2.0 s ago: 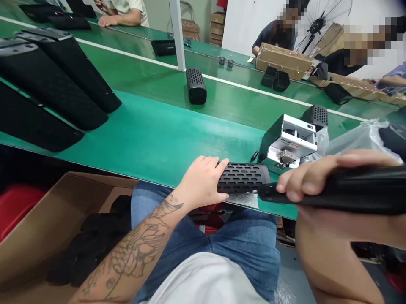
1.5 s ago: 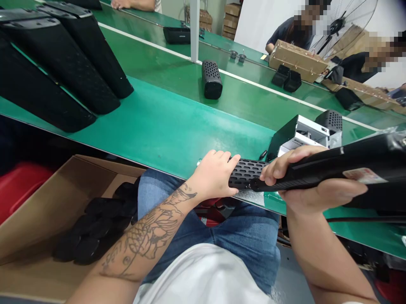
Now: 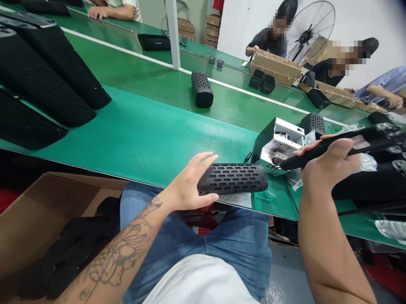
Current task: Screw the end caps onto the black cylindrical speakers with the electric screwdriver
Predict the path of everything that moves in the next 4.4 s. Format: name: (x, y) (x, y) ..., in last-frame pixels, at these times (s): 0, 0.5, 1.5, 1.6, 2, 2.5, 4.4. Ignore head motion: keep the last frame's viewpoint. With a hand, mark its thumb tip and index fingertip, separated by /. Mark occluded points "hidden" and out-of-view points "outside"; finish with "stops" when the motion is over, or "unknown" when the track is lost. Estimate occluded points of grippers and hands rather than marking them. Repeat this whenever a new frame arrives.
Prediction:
black perforated speaker: (232, 179) (219, 181) (209, 181) (213, 182) (222, 177) (247, 102) (271, 111)
black electric screwdriver: (339, 148) (273, 183) (228, 171) (246, 168) (353, 148) (301, 179) (260, 174)
left hand: (215, 195)/(217, 158) (210, 198)/(205, 161) (212, 200)/(204, 158) (209, 201)/(200, 156) (203, 196)/(200, 166) (235, 125)/(221, 106) unknown

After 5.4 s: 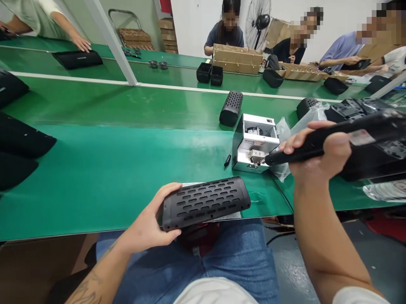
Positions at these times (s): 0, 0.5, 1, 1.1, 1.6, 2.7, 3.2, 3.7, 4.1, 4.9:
black perforated speaker: (204, 203) (207, 200) (210, 199) (211, 198) (211, 199) (212, 198) (213, 197) (211, 196) (210, 199) (209, 200)
black electric screwdriver: (330, 142) (290, 139) (290, 235) (284, 233) (274, 206) (296, 145) (270, 172) (205, 241) (217, 230) (359, 194)
left hand: (176, 227)/(179, 188) (183, 224)/(177, 187) (189, 226)/(178, 186) (189, 226)/(178, 186) (190, 226)/(179, 187) (191, 225)/(178, 186) (191, 227)/(179, 186) (192, 228)/(179, 187) (190, 228)/(179, 188) (188, 224)/(176, 187)
right hand: (342, 135)/(312, 128) (297, 124)/(281, 132) unknown

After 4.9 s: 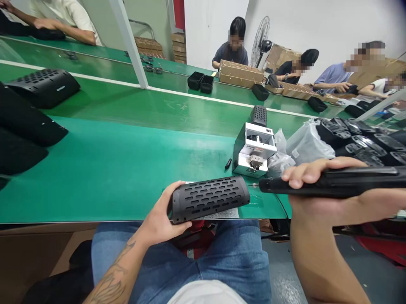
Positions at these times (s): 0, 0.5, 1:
black electric screwdriver: (333, 182) (290, 195) (271, 189)
left hand: (189, 219)/(181, 183) (218, 166)/(224, 145) (309, 146)/(323, 146)
right hand: outside/(333, 170) (312, 190)/(293, 188) (281, 197)/(270, 198)

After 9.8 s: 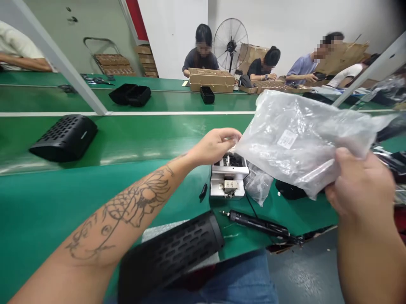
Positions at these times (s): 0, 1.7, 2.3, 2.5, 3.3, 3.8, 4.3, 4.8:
large translucent plastic bag: (304, 142) (277, 117) (251, 113) (250, 114) (245, 119) (246, 117) (248, 117) (266, 106)
left hand: (234, 139)/(241, 142) (230, 146)/(234, 151) (227, 151)/(229, 156) (226, 152)/(228, 157) (224, 154)/(224, 160) (223, 154)/(223, 159) (223, 155)/(223, 160) (225, 150)/(227, 158)
right hand: (333, 150)/(335, 139) (336, 122)/(320, 116) (308, 99)/(295, 95) (303, 100)/(290, 100) (295, 98)/(278, 99) (302, 115)/(307, 89) (289, 119)/(283, 109) (302, 128)/(292, 126)

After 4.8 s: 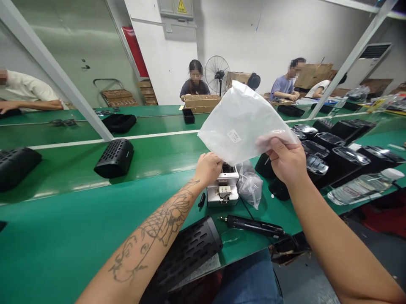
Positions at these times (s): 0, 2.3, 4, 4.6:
black electric screwdriver: (254, 225) (250, 214) (246, 193) (235, 181)
right hand: (267, 140)/(263, 138) (244, 227)/(248, 210) (238, 197)/(237, 176) (231, 185)/(224, 179)

